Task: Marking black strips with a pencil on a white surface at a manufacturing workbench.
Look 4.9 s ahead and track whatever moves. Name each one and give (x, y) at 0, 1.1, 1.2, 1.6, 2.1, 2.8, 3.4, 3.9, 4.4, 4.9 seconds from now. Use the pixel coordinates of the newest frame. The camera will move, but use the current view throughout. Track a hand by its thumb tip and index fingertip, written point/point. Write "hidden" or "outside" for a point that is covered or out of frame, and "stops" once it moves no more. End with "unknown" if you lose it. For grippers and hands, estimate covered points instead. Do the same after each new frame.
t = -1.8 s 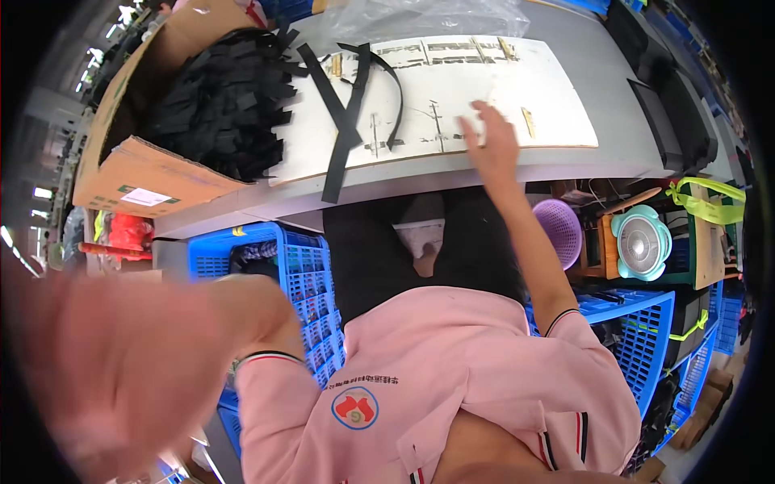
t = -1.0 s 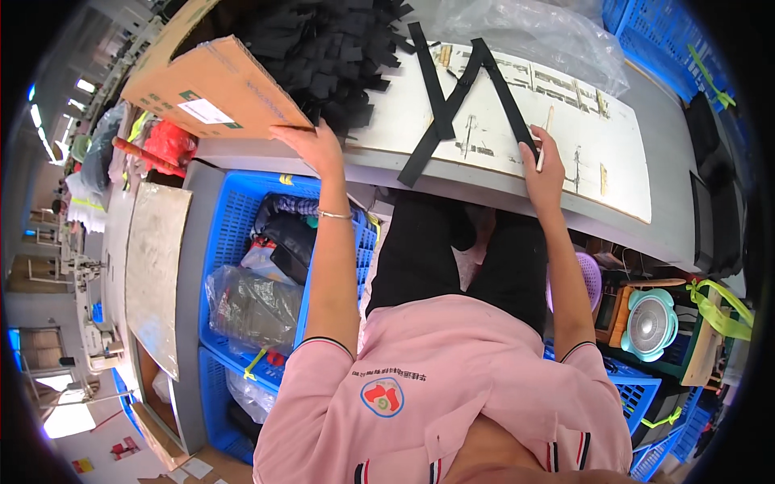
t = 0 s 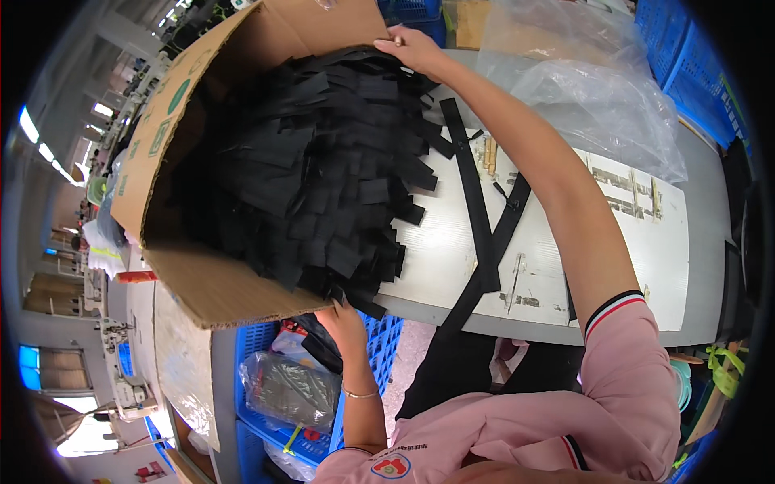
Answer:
cardboard box: (206, 181) (185, 224) (179, 224) (188, 215) (218, 151) stops
pile of black zipper strips: (309, 169) (313, 222) (313, 219) (323, 210) (355, 211) stops
white marking pencil: (398, 41) (230, 160) (237, 165) (283, 181) (356, 193) (600, 280) (607, 291) (610, 293) (609, 332) (628, 343)
black zipper strip: (555, 212) (555, 212) (555, 212) (555, 212) (555, 212) (570, 230) (573, 241) (570, 242) (565, 263) (578, 263)
left hand: (340, 287)/(320, 279) (351, 304)/(329, 290) (347, 304)/(319, 294) (388, 326)/(334, 310) (440, 323)/(427, 307) (460, 228)/(458, 210) (515, 285)/(523, 255) (508, 280)/(515, 252) (564, 308)/(557, 279) (518, 304)/(547, 291)
right hand: (372, 42)/(388, 25) (252, 243)/(238, 183) (270, 245)/(250, 195) (320, 243)/(293, 215) (366, 276)/(337, 212) (579, 293)/(588, 274) (592, 290)/(614, 277) (593, 296)/(609, 283) (584, 332)/(593, 320) (610, 336)/(620, 323)

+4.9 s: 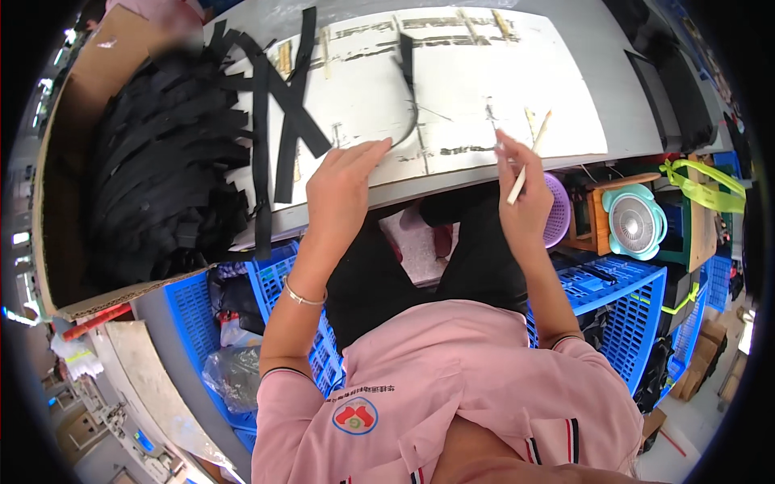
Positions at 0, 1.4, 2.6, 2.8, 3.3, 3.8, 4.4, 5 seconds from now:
white marking pencil: (528, 160) (511, 141) (582, 127) (580, 124) (577, 128) (541, 155) (504, 132) (409, 124)
white template board: (424, 97) (424, 97) (409, 106) (409, 109) stops
black zipper strip: (412, 103) (414, 144) stops
left hand: (361, 171)/(385, 144) (360, 198)/(345, 158) (302, 181)/(249, 166) (302, 189)/(252, 171) (314, 198)/(273, 169) unknown
right hand: (500, 161)/(501, 140) (494, 151)/(487, 136) (557, 125)/(572, 109) (554, 123)/(569, 107) (551, 127)/(565, 111) (525, 159)/(525, 140) (493, 127)/(493, 122) (363, 138)/(366, 140)

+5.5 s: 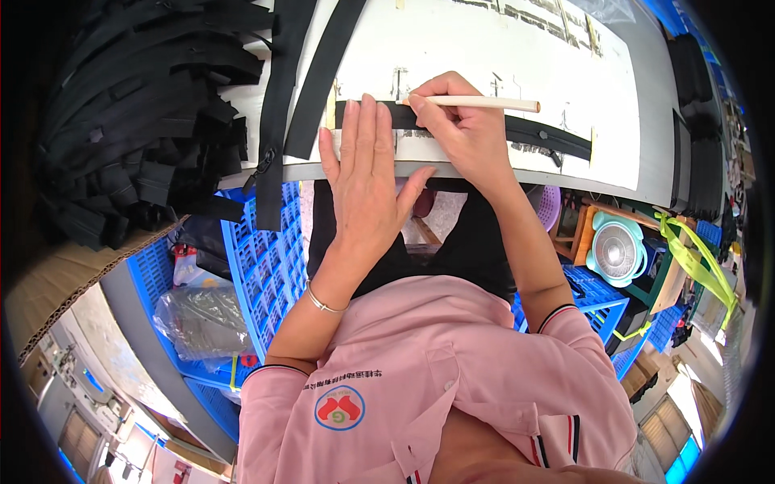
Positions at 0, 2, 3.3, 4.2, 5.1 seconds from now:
white marking pencil: (475, 102) (549, 120) (606, 143) (597, 144) (568, 95)
black zipper strip: (470, 122) (478, 125) (487, 125) (481, 125) (475, 43)
black zipper strip: (325, 60) (325, 60) (325, 60) (325, 60) outside
left hand: (425, 171)/(380, 107) (470, 153)/(472, 123) (506, 135)/(510, 124) (541, 141)/(544, 137) (335, 10)/(332, 4)
right hand: (413, 102)/(415, 102) (505, 108)/(503, 116) (574, 128)/(569, 135) (569, 138)/(563, 143) (547, 83)/(563, 70)

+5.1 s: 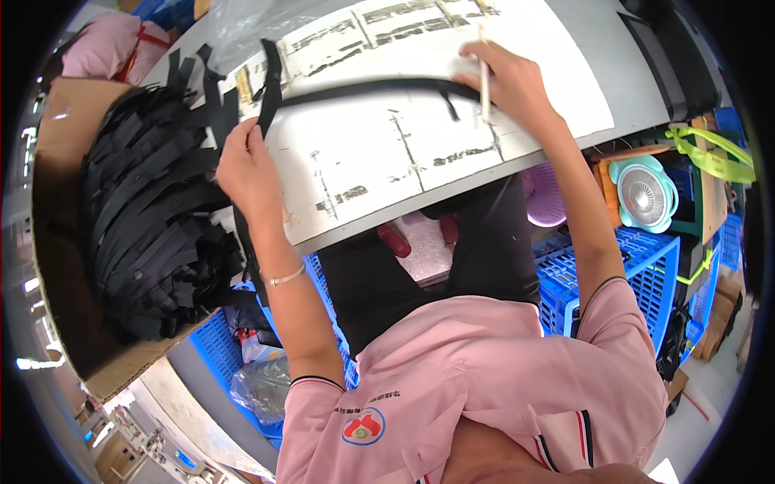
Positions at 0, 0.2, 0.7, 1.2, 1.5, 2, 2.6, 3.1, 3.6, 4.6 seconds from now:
white marking pencil: (484, 75) (494, 47) (519, 181) (535, 170) (546, 164) (381, 140) (375, 151) (387, 147) (462, 111) (452, 120)
black zipper strip: (373, 86) (404, 22) (426, 24) stops
black zipper strip: (269, 103) (376, 112) (405, 155) (403, 154) (395, 156) (388, 159) (383, 162) (392, 158) (394, 156) (399, 154)
left hand: (253, 129)/(251, 123) (321, 150)/(328, 138) (393, 160)/(394, 144) (366, 224)/(342, 188) (351, 223)/(323, 189) (359, 218)/(328, 190) (361, 218)/(326, 191) (358, 221)/(325, 192) (360, 217)/(324, 186) (415, 197)/(393, 161)
right hand: (458, 77)/(466, 54) (476, 33)/(485, 19) (500, 158)/(505, 135) (517, 144)/(519, 123) (528, 134)/(525, 113) (334, 160)/(338, 160) (337, 178)/(340, 176) (345, 185)/(346, 186) (420, 119)/(418, 126) (417, 138)/(418, 146)

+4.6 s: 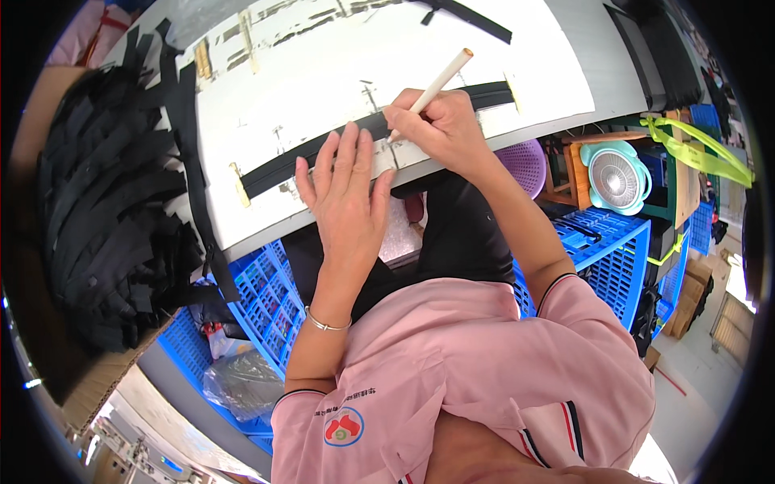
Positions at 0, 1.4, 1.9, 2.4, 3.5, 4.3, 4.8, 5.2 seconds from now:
white marking pencil: (431, 93) (506, 75) (528, 92) (421, 25) (473, 152) (545, 89) (520, 83) (517, 85)
black zipper strip: (373, 127) (381, 126) (373, 125) (370, 1) outside stops
black zipper strip: (196, 188) (196, 188) (196, 188) (177, 144) (357, 132) (379, 132) stops
left hand: (388, 174)/(365, 136) (452, 108)/(449, 100) (567, 477)/(613, 464) (198, 148)/(179, 138) (376, 125)/(388, 108) (428, 167)/(429, 123) stops
right hand: (393, 110)/(392, 120) (472, 80)/(470, 94) (488, 60)/(475, 55) (416, 14)/outside (459, 132)/(464, 110) (499, 83)/(485, 80) (476, 84)/(473, 91) (479, 94)/(475, 101)

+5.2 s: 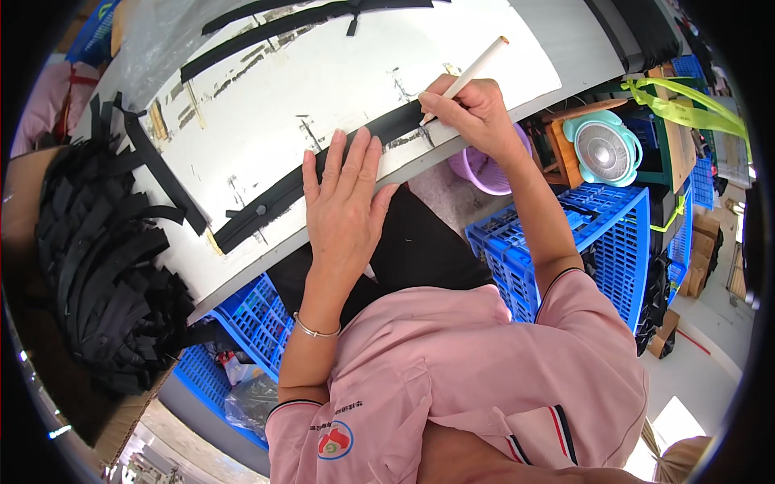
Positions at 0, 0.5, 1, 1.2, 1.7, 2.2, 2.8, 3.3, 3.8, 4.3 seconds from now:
white marking pencil: (464, 80) (472, 76) (406, 94) (381, 105) (376, 115) (383, 105) (389, 104) (349, 107) (270, 147) (276, 159)
black zipper strip: (327, 165) (324, 164) (320, 165) (319, 166) (317, 168) (305, 179) (302, 179) (303, 176) (299, 181) (300, 183)
left hand: (389, 185)/(375, 141) (371, 208)/(342, 160) (351, 212)/(321, 169) (355, 212)/(324, 171) (355, 212)/(324, 172) (313, 221)/(261, 191) (297, 230)/(250, 202) (288, 237)/(252, 213) (293, 233)/(254, 213) (294, 233)/(256, 213)
right hand: (422, 99)/(422, 106) (432, 93)/(432, 108) (356, 113)/(351, 120) (329, 128)/(332, 135) (334, 139)/(339, 143) (344, 130)/(345, 142) (349, 124)/(349, 136) (305, 128)/(306, 137) (240, 183)/(248, 180) (247, 196)/(254, 192)

